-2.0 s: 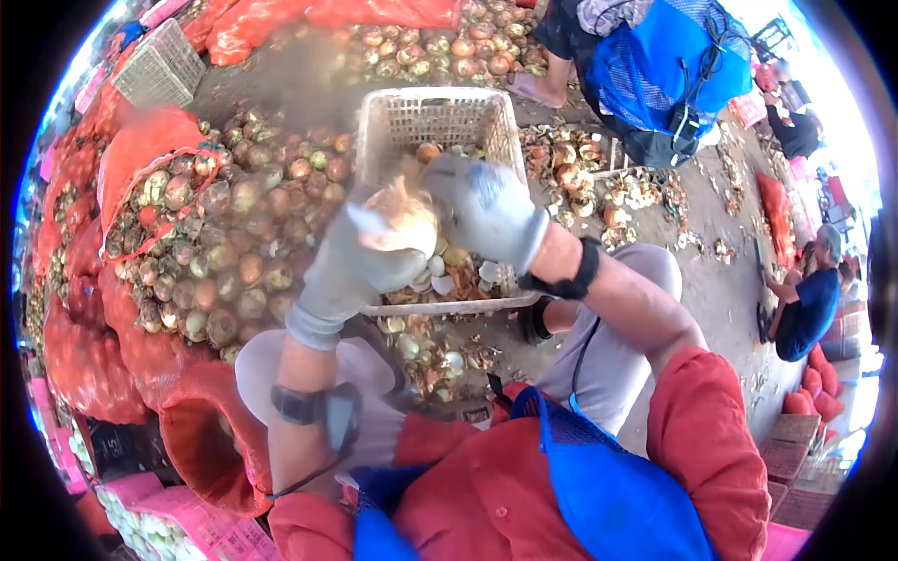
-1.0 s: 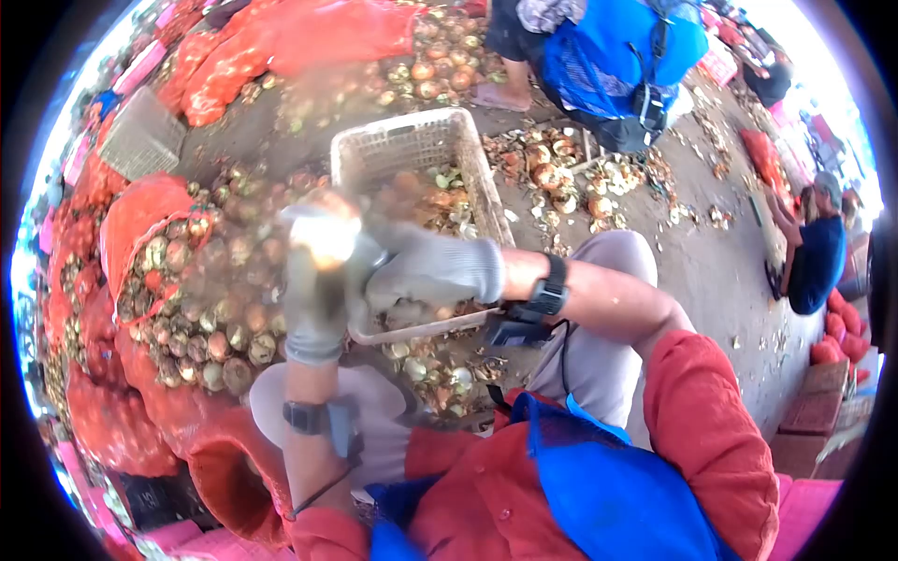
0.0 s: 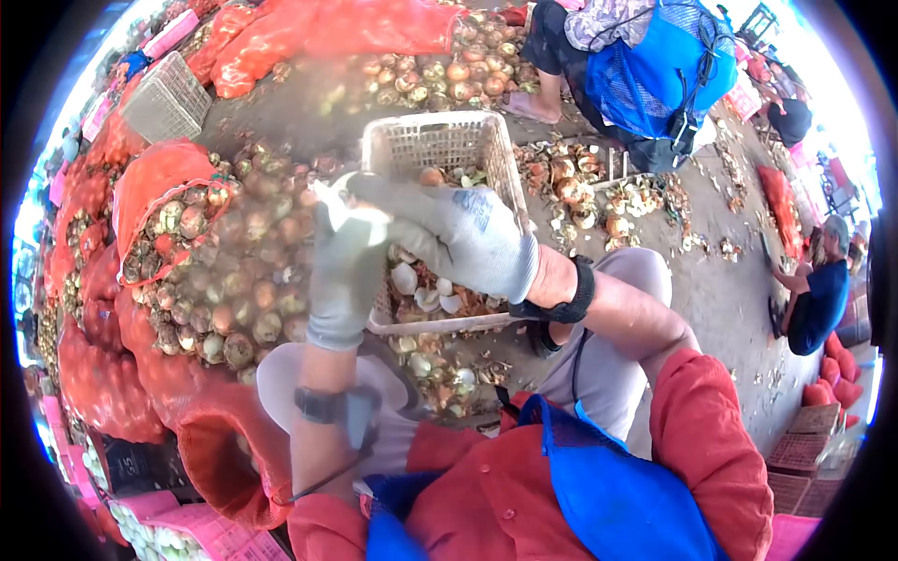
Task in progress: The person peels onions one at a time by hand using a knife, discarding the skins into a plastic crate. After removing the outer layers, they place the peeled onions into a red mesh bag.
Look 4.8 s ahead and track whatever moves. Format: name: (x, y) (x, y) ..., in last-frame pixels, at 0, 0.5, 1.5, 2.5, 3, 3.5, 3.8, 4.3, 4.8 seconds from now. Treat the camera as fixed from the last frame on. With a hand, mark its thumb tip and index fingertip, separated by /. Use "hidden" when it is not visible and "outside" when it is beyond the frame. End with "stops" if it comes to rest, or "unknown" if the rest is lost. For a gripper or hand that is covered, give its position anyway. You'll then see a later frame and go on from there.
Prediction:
curved paring knife: (362, 205) (429, 172) (484, 133) (377, 153) (415, 120) (442, 150) (429, 189) (410, 145) (428, 150)
small onion: (352, 213) (372, 214) (351, 217) (352, 204) (362, 205) (372, 195) (368, 206) (344, 193) (356, 206)
left hand: (370, 220)/(368, 181) (384, 224)/(378, 186) (352, 203)/(362, 180) (385, 207)/(373, 182) (376, 206)/(367, 150) (402, 209)/(384, 159) (383, 207)/(376, 177) (380, 202)/(354, 160) (387, 222)/(361, 174)
right hand: (401, 219)/(374, 166) (418, 202)/(399, 147) (455, 142)/(455, 129) (406, 196)/(377, 147) (434, 144)/(411, 106) (424, 187)/(424, 172) (409, 210)/(411, 208) (429, 183)/(425, 133) (422, 194)/(392, 129)

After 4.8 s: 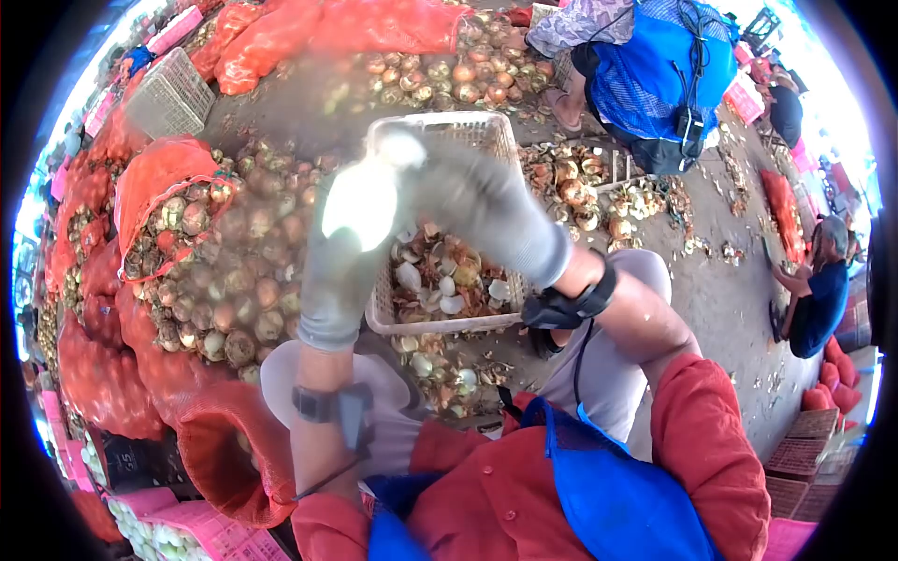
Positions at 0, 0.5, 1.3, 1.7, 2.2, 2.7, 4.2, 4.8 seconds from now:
curved paring knife: (435, 150) (450, 155) (442, 162) (445, 165) (448, 164) (453, 173) (487, 145) (447, 191)
small onion: (361, 205) (153, 264) (246, 448) hidden hidden hidden hidden hidden
medium onion: hidden hidden hidden hidden hidden (304, 253) (425, 168) (393, 191)
left hand: (393, 222)/(367, 173) (129, 323)/(149, 248) (311, 312)/(303, 300) (364, 266)/(363, 249) (378, 293)/(380, 275) (321, 271)/(323, 260) (441, 231)/(424, 169) (447, 201)/(388, 150)
right hand: (429, 194)/(400, 128) (442, 156)/(435, 120) (448, 171)/(441, 152) (447, 169)/(446, 153) (451, 173)/(450, 159) (457, 182)/(453, 168) (466, 166)/(450, 127) (457, 215)/(433, 207)

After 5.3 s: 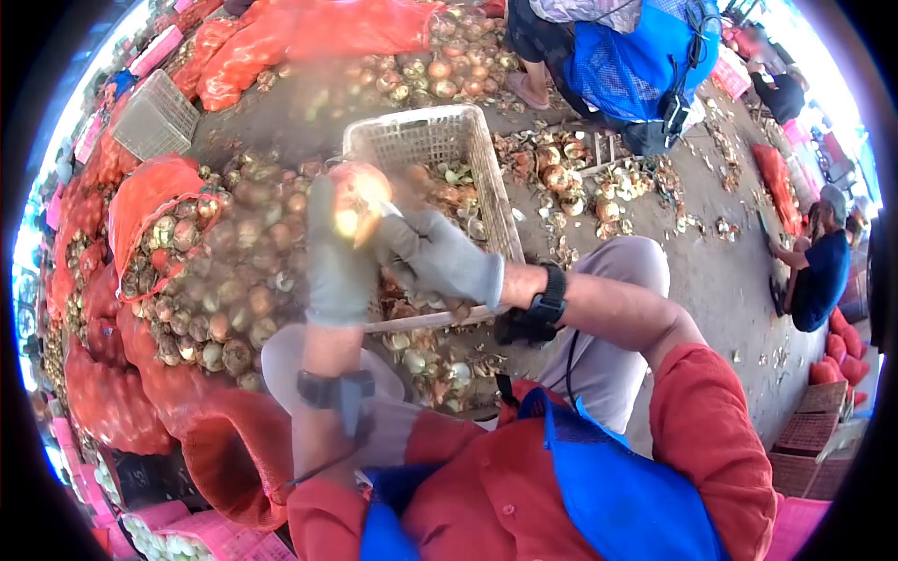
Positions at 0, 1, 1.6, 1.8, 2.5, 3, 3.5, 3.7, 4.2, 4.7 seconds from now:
curved paring knife: (391, 215) (408, 141) (435, 60) (446, 190) (424, 210) (425, 178) (409, 226) (405, 237) (400, 192) (415, 155)
medium onion: (356, 202) (356, 170) (359, 198) (353, 197) (377, 219) (358, 213) (359, 205) (357, 212) (373, 217) (362, 193)
left hand: (383, 208)/(366, 177) (365, 198)/(343, 152) (377, 218)/(368, 183) (364, 216)/(367, 189) (398, 236)/(386, 196) (379, 227)/(362, 177) (335, 220)/(358, 195) (328, 221)/(364, 188) (386, 234)/(379, 191) (366, 204)/(352, 160)
right hand: (383, 231)/(378, 250) (396, 160)/(395, 184) (408, 102)/(404, 139) (428, 190)/(413, 197) (426, 208)/(420, 188) (448, 185)/(447, 182) (413, 254)/(402, 259) (425, 294)/(428, 299) (416, 212)/(402, 183) (422, 171)/(405, 143)

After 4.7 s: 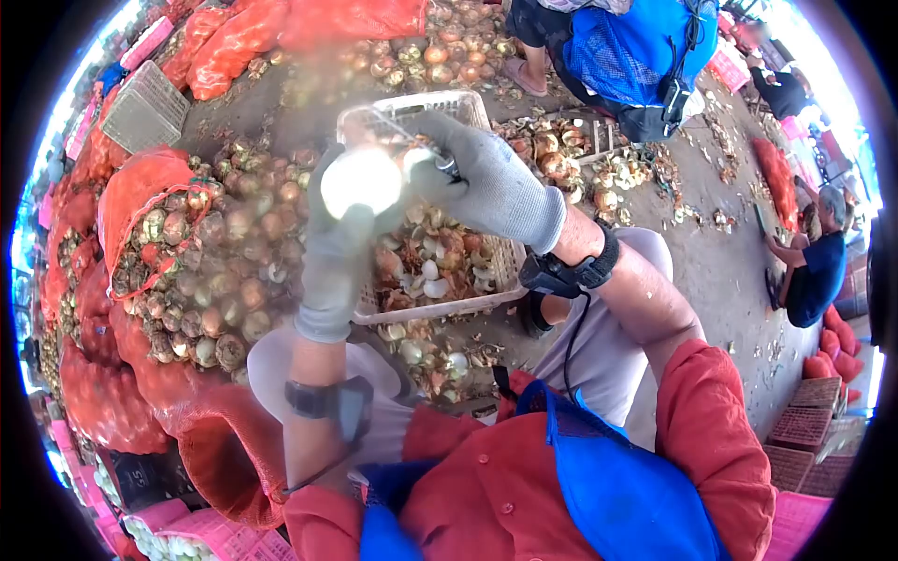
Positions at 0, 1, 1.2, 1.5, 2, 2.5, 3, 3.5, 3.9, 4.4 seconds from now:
curved paring knife: (418, 143) (417, 156) (428, 124) (364, 162) (357, 170) (363, 158) (347, 192) (413, 126) (323, 191) (366, 135)
medium onion: (361, 184) (379, 214) (355, 177) (346, 180) (352, 203) (356, 196) (340, 198) (347, 200) (331, 181) (338, 198)
left hand: (365, 195)/(349, 148) (380, 210)/(372, 165) (356, 196)/(365, 158) (330, 182)/(365, 147) (359, 205)/(362, 155) (366, 202)/(347, 150) (341, 196)/(352, 158) (389, 196)/(363, 161) (331, 169)/(361, 141) (327, 183)/(332, 145)
right hand: (426, 160)/(407, 130) (426, 193)/(388, 156) (416, 172)/(395, 133) (389, 198)/(380, 121) (405, 197)/(372, 134) (390, 175)/(365, 134) (393, 209)/(364, 144) (410, 127)/(394, 101) (376, 212)/(353, 133) (388, 180)/(360, 116)

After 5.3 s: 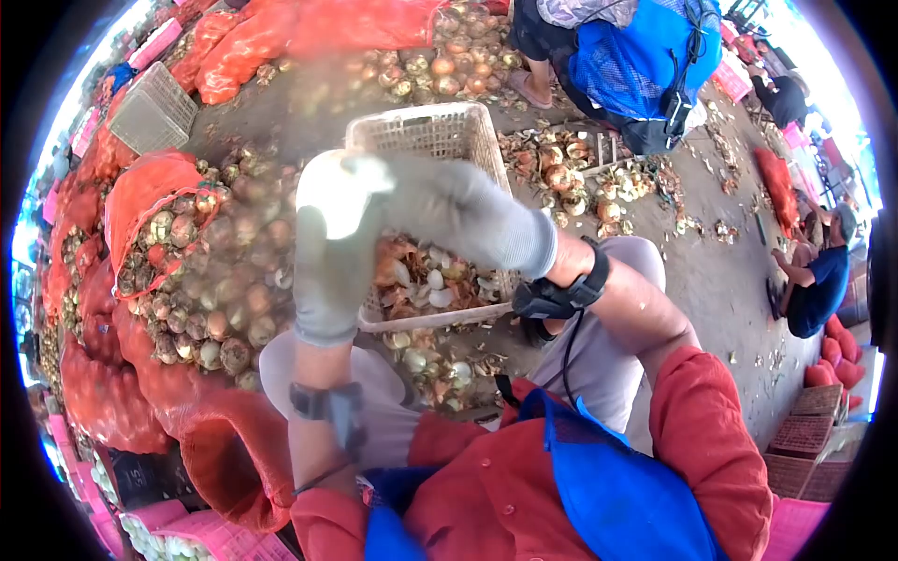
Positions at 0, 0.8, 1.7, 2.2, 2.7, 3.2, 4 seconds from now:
curved paring knife: hidden (384, 163) (418, 128) (418, 175) (379, 186) (438, 112) (452, 163)
medium onion: (337, 192) (349, 193) (367, 205) (376, 207) (373, 204) (330, 188) (165, 268)
left hand: (328, 200)/(345, 159) (356, 206)/(354, 160) (384, 233)/(354, 151) (401, 229)/(368, 165) (406, 226)/(337, 150) (358, 203)/(323, 152) (145, 316)/(148, 259)
right hand: (397, 199)/(359, 155) (417, 196)/(377, 145) (440, 157)/(406, 111) (435, 206)/(404, 145) (436, 202)/(405, 130) (445, 147)/(436, 99) (444, 184)/(437, 153)

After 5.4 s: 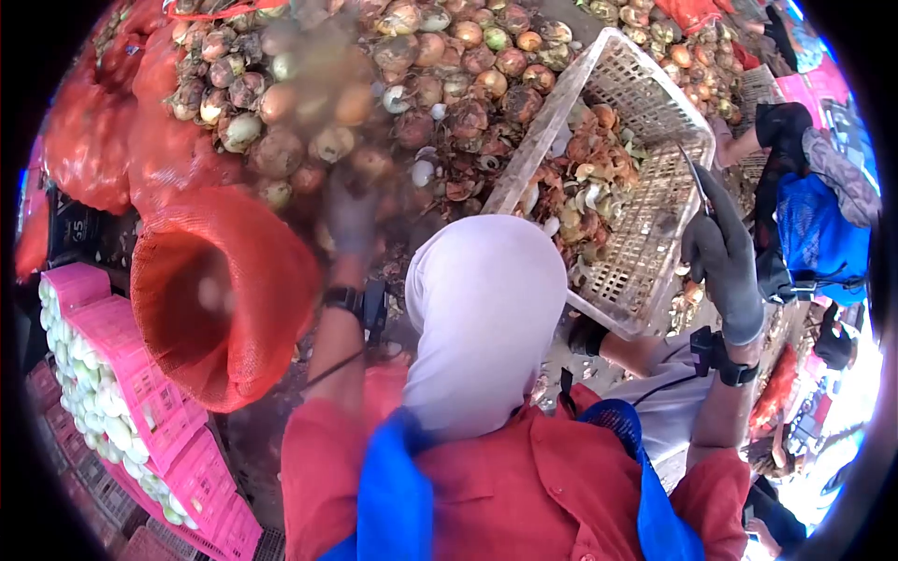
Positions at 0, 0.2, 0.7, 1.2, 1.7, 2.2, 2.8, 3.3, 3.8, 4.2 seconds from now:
curved paring knife: (697, 185) (700, 186) (717, 211) (704, 192) (744, 210) (841, 273) (796, 282) (780, 297) (814, 275) (805, 282)
large brown onion: hidden hidden hidden (422, 175) (654, 100) (829, 287) (817, 272) (758, 201) (771, 231) (757, 254)
left hand: (384, 186)/(352, 166) (398, 178)/(372, 146) (387, 186)/(364, 160) (436, 181)/(422, 159) (663, 157)/(640, 65) (843, 305)/(841, 230) (834, 290)/(827, 214) (766, 224)/(776, 146) (792, 224)/(788, 179) (764, 271)/(745, 221)
right hand: (701, 224)/(695, 168) (705, 220)/(698, 168) (726, 239)/(720, 186) (714, 223)/(706, 174) (740, 242)/(726, 172) (829, 294)/(843, 249) (789, 316)/(775, 297) (770, 307)/(741, 331) (784, 304)/(817, 264) (793, 296)/(809, 258)

